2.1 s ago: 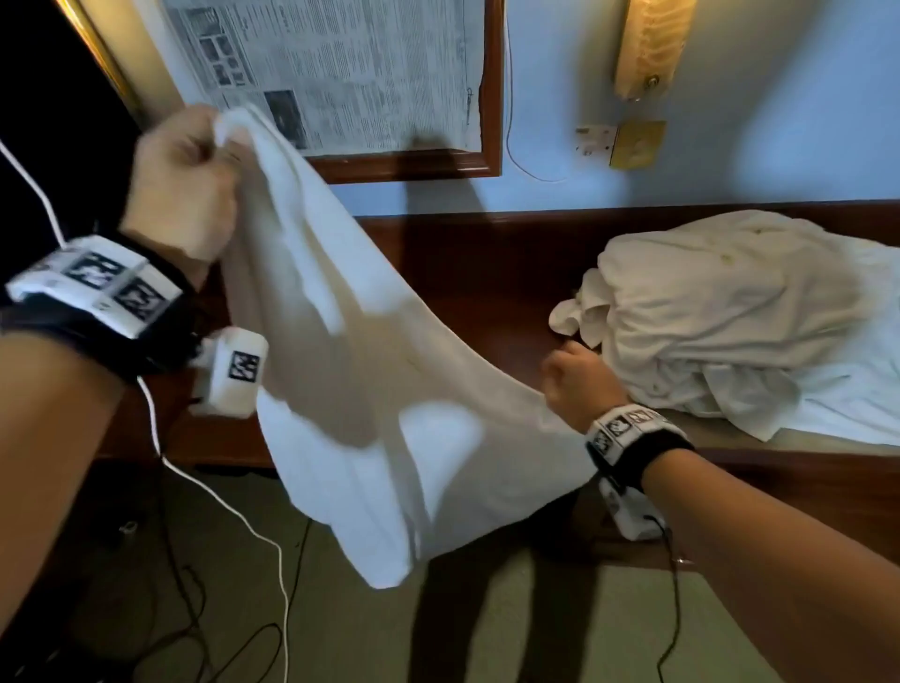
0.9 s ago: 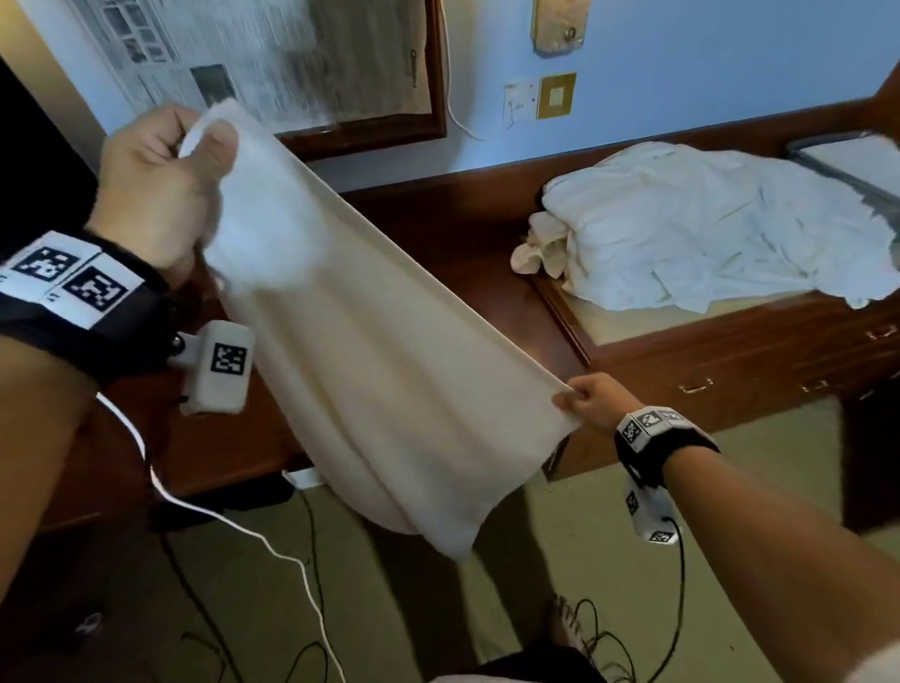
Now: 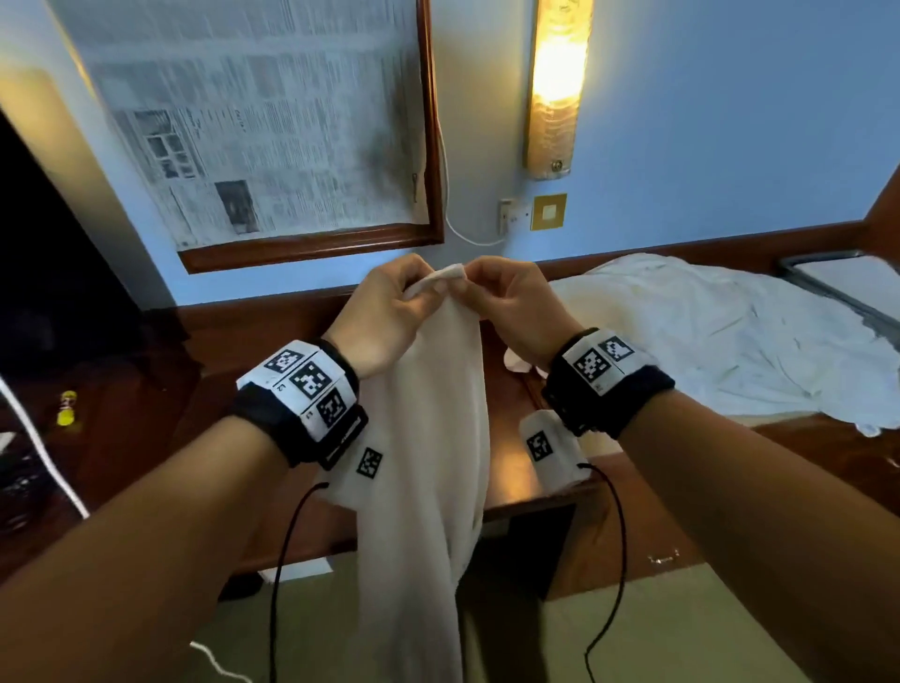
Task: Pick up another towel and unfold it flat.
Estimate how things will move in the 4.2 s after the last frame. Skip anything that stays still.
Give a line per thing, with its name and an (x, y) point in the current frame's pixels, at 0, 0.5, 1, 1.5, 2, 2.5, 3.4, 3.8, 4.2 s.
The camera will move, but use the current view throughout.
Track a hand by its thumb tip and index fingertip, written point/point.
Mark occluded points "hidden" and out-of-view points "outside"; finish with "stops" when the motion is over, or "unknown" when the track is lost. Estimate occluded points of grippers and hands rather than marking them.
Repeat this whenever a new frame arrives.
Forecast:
white hotel towel with gold lettering: (422, 465) (541, 381) (583, 370) (537, 430) (437, 419) (372, 454) (320, 561) (325, 534) (335, 419)
left hand: (449, 279)/(438, 298) (486, 285)/(472, 306) (557, 335)/(533, 339) (502, 285)/(504, 297) (382, 382)/(367, 399) (162, 446)/(161, 443) outside/(40, 521) (25, 485)/(62, 472) (109, 355)/(128, 344)
right hand: (454, 282)/(452, 295) (512, 154)/(517, 163) (617, 117)/(613, 136) (525, 285)/(524, 280) (440, 241)/(440, 241) (460, 287)/(464, 293) (572, 423)/(574, 419) (552, 411)/(552, 397) (508, 310)/(509, 297)

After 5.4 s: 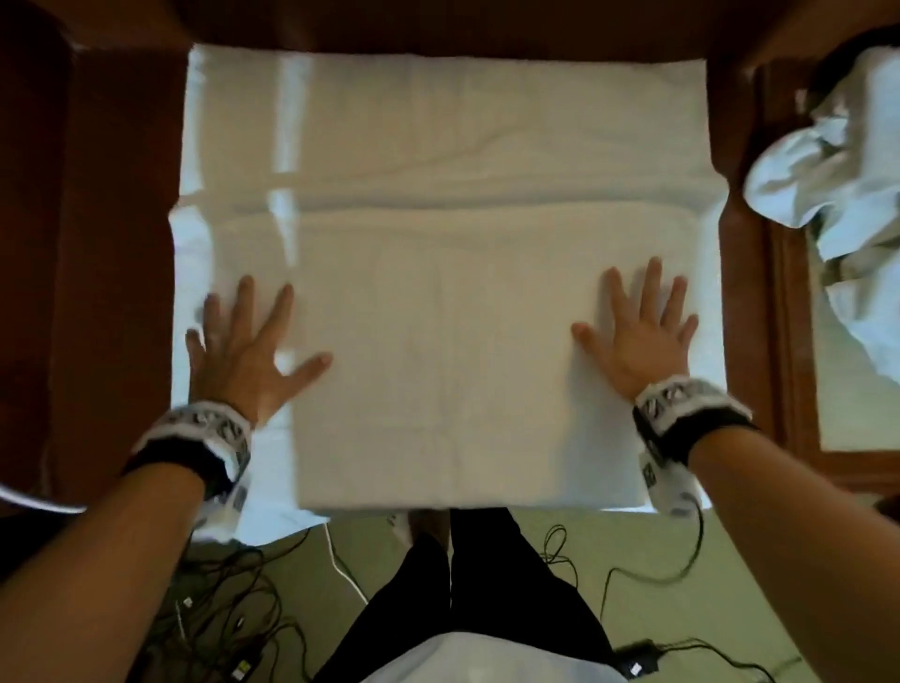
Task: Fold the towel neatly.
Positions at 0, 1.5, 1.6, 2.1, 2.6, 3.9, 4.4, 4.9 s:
white hotel towel with gold lettering: (447, 289) (436, 288) (438, 299) (446, 327) (457, 371) (447, 320) (454, 317) (450, 348)
left hand: (328, 358)/(285, 289) (322, 448)/(288, 382) (314, 473)/(270, 401) (245, 543)/(274, 490) (194, 448)/(211, 475) (378, 444)/(346, 383) (393, 388)/(376, 328) (325, 432)/(308, 390)
right hand: (578, 327)/(612, 274) (626, 436)/(656, 389) (620, 459)/(658, 402) (667, 524)/(644, 491) (730, 461)/(702, 460) (492, 434)/(494, 375) (525, 396)/(535, 339) (548, 436)/(566, 374)

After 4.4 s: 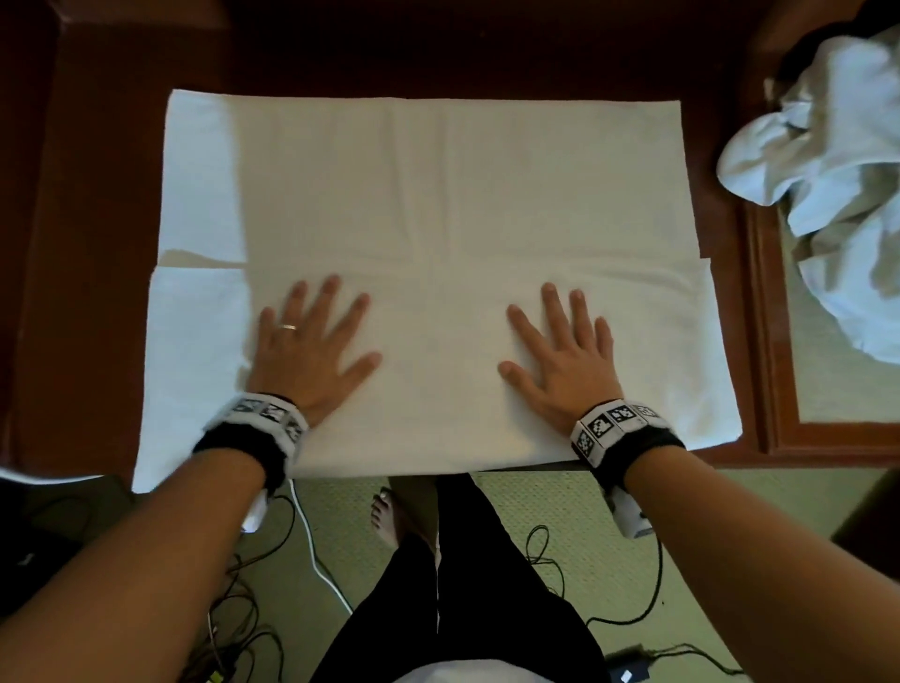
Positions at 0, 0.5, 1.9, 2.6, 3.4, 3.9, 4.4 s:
white hotel towel with gold lettering: (436, 286) (432, 315) (445, 258) (434, 331) (439, 344) (436, 362) (416, 359)
left hand: (373, 356)/(358, 298) (302, 398)/(286, 359) (261, 107)/(235, 90) (268, 410)/(280, 362) (220, 453)/(241, 390) (280, 413)/(264, 367) (361, 388)/(330, 324)
right hand: (506, 365)/(517, 310) (529, 405)/(547, 344) (643, 94)/(651, 90) (657, 395)/(638, 351) (651, 442)/(619, 396) (526, 415)/(530, 391) (406, 392)/(419, 331)

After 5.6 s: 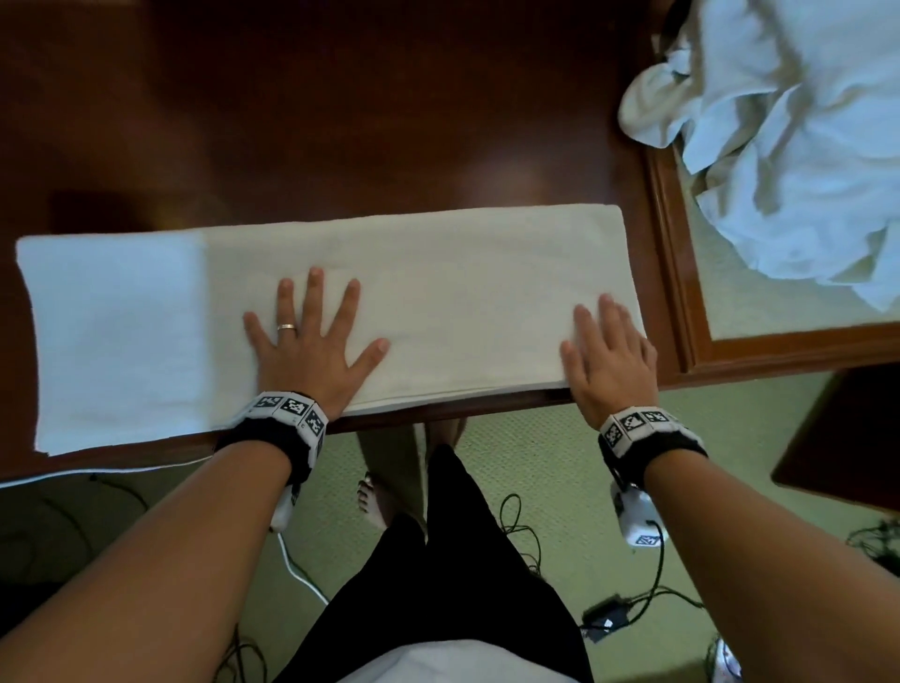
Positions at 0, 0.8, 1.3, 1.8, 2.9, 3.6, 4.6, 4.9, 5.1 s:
white hotel towel with gold lettering: (337, 317) (411, 273) (486, 164) (441, 237) (449, 249) (453, 262) (444, 280) (609, 253) (892, 232)
left hand: (381, 339)/(348, 282) (341, 346)/(308, 323) (360, 299)/(344, 291) (295, 317)/(320, 271) (389, 285)/(387, 251) (455, 210)/(468, 153) (399, 292)/(364, 271) (610, 219)/(543, 200) outside/(857, 170)
right hand: (573, 342)/(579, 308) (641, 148)/(655, 141) outside (432, 376)/(422, 342) (463, 312)/(475, 306) (498, 230)/(529, 191) (487, 320)/(502, 333) (679, 276)/(681, 299) outside

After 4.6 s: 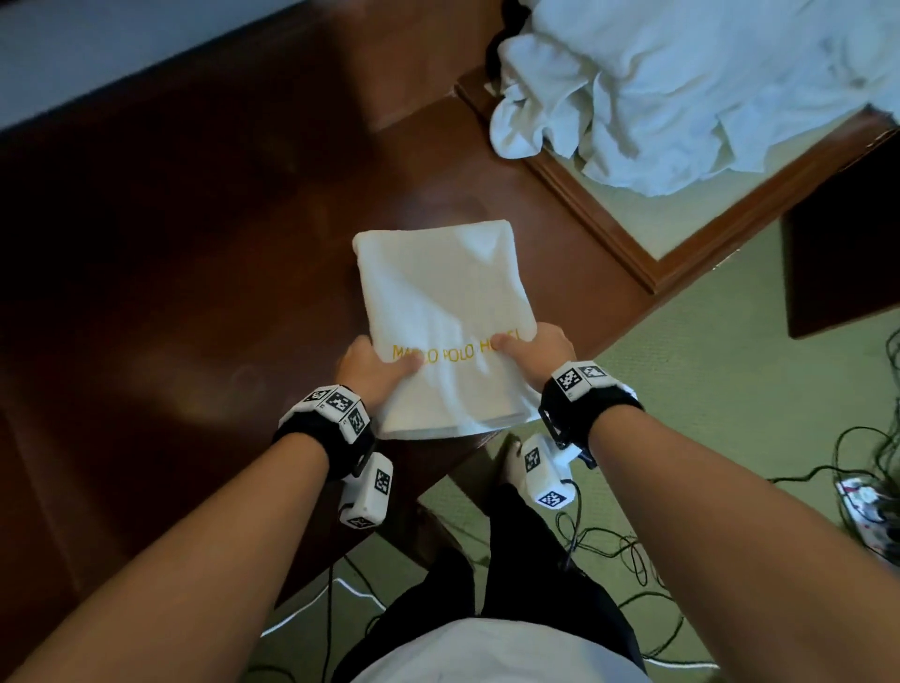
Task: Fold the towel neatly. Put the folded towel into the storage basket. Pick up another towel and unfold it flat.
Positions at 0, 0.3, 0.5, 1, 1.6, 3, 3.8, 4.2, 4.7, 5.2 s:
white hotel towel with gold lettering: (447, 327) (533, 251) (657, 161) outside outside outside outside outside outside outside
left hand: (422, 352)/(387, 353) (538, 230)/(488, 239) (691, 120)/(658, 128) outside outside outside outside outside outside outside
right hand: (494, 337)/(509, 340) (602, 236)/(615, 248) (773, 138)/(779, 151) outside outside outside outside outside outside outside

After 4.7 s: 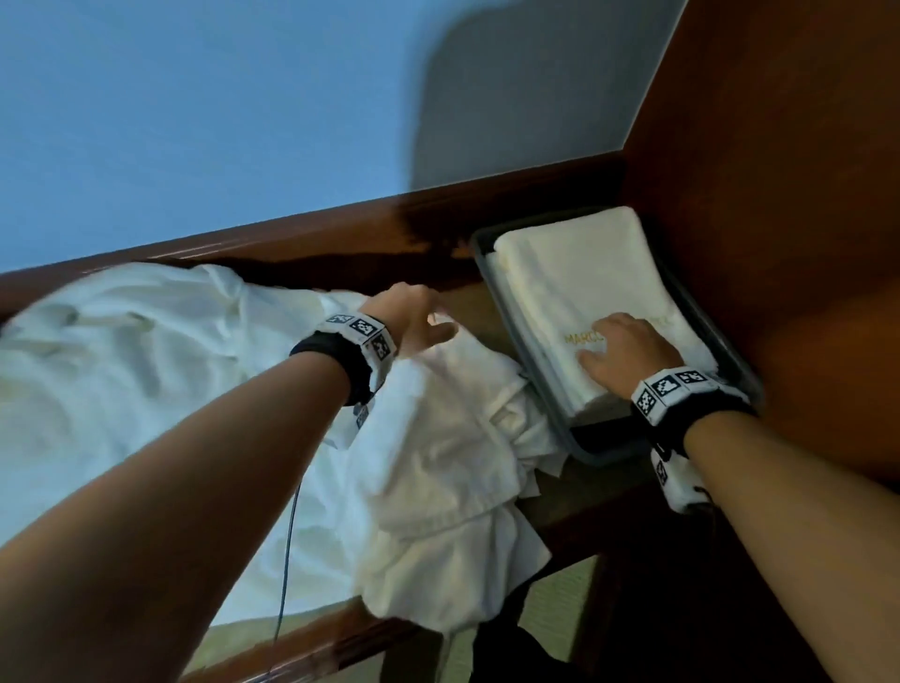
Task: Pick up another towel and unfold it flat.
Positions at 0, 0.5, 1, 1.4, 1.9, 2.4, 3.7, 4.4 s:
white hotel towel with gold lettering: (302, 423) (5, 542) outside outside outside hidden hidden hidden
left hand: (457, 327)/(450, 316) outside outside outside outside unknown
right hand: (582, 351)/(596, 334) (145, 448)/(169, 424) (18, 432)/(73, 408) outside/(33, 413) outside unknown

